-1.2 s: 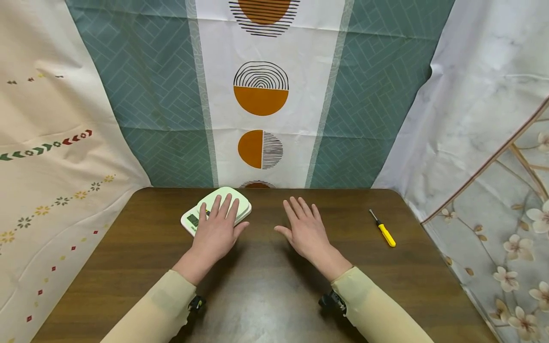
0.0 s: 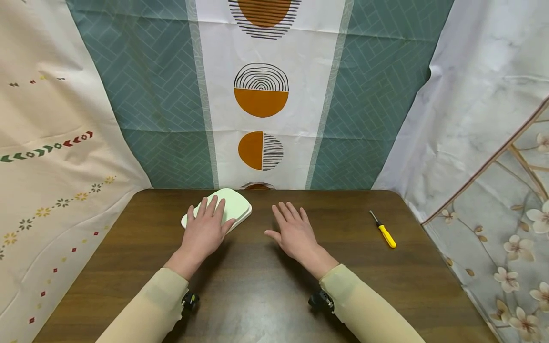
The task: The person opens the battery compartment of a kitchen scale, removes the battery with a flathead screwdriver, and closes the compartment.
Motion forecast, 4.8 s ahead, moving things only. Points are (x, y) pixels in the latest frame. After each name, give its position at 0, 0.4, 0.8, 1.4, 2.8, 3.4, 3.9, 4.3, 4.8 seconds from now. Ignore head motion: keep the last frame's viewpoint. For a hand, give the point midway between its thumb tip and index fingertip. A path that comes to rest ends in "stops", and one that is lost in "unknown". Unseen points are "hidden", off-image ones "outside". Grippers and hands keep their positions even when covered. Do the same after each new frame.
pale green kitchen scale: (216, 216) (216, 216) (216, 216) (216, 216) (219, 217) (222, 220) (225, 223) (231, 227) (235, 229)
left hand: (224, 211) (220, 211) (216, 209) (210, 208) (207, 210) (209, 212) (213, 216) (218, 220) (222, 224)
right hand: (266, 219) (259, 223) (251, 229) (241, 234) (230, 238) (233, 234) (236, 234) (239, 235) (244, 236)

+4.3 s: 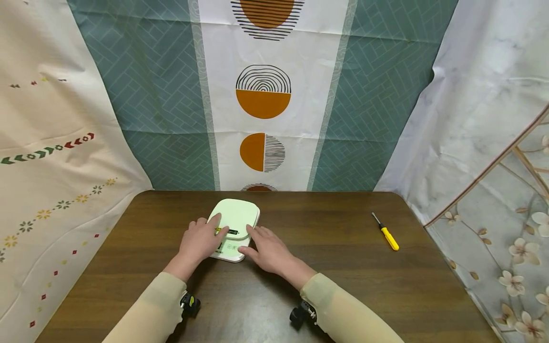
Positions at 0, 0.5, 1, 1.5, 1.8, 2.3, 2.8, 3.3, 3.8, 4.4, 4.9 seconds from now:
pale green kitchen scale: (232, 229) (237, 231) (242, 233) (250, 235) (256, 237) (264, 240) (270, 241) (270, 241) (270, 241) (270, 241) (272, 236)
left hand: (220, 222) (224, 226) (230, 231) (238, 233) (243, 236) (253, 240) (259, 241) (248, 230) (246, 235) (250, 234) (253, 230)
right hand: (241, 237) (246, 238) (253, 239) (261, 239) (266, 240) (276, 243) (281, 246) (289, 233) (288, 233) (281, 235) (283, 229)

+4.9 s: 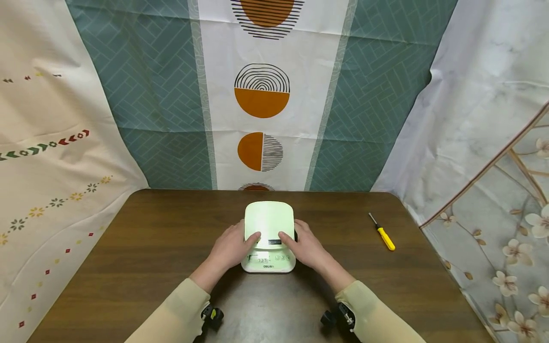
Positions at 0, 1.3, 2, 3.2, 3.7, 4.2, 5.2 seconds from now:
pale green kitchen scale: (269, 235) (274, 216) (279, 208) (280, 215) (280, 222) (281, 228) (288, 232)
white battery compartment cover: hidden hidden hidden hidden (269, 218) (271, 227) (279, 234)
left hand: (251, 230) (255, 212) (257, 212) (259, 217) (261, 225) (264, 232) (272, 240)
right hand: (281, 229) (294, 211) (298, 208) (299, 213) (299, 219) (297, 225) (303, 230)

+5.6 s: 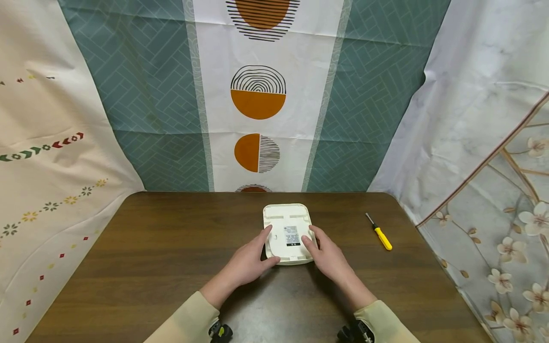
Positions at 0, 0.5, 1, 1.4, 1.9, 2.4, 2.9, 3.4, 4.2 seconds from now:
right hand: (303, 232) (305, 233) (305, 234) (303, 234) (303, 238) (303, 238) (295, 232) (286, 230) (284, 232)

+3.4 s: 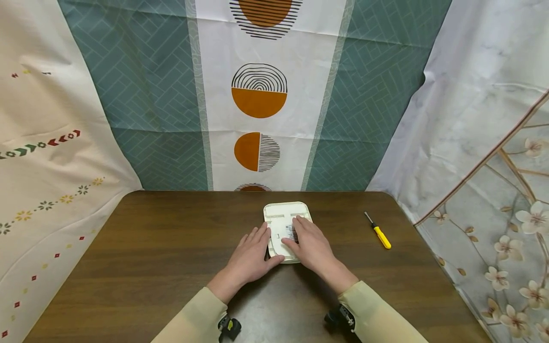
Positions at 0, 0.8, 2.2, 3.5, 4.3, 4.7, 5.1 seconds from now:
left hand: (274, 244) (273, 243) (273, 247) (270, 249) (265, 217) (265, 221) (262, 226)
right hand: (286, 230) (284, 231) (286, 231) (291, 230) (308, 255) (306, 255) (305, 251)

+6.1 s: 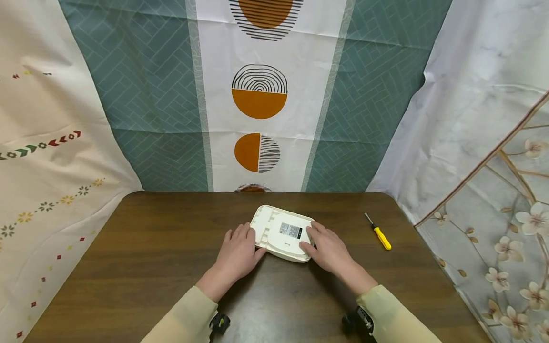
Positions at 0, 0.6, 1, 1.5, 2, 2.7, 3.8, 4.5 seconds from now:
left hand: (256, 242) (255, 253) (256, 247) (261, 240) stops
right hand: (302, 237) (300, 231) (299, 230) (300, 229) (298, 232) (290, 238) (292, 245) (294, 246)

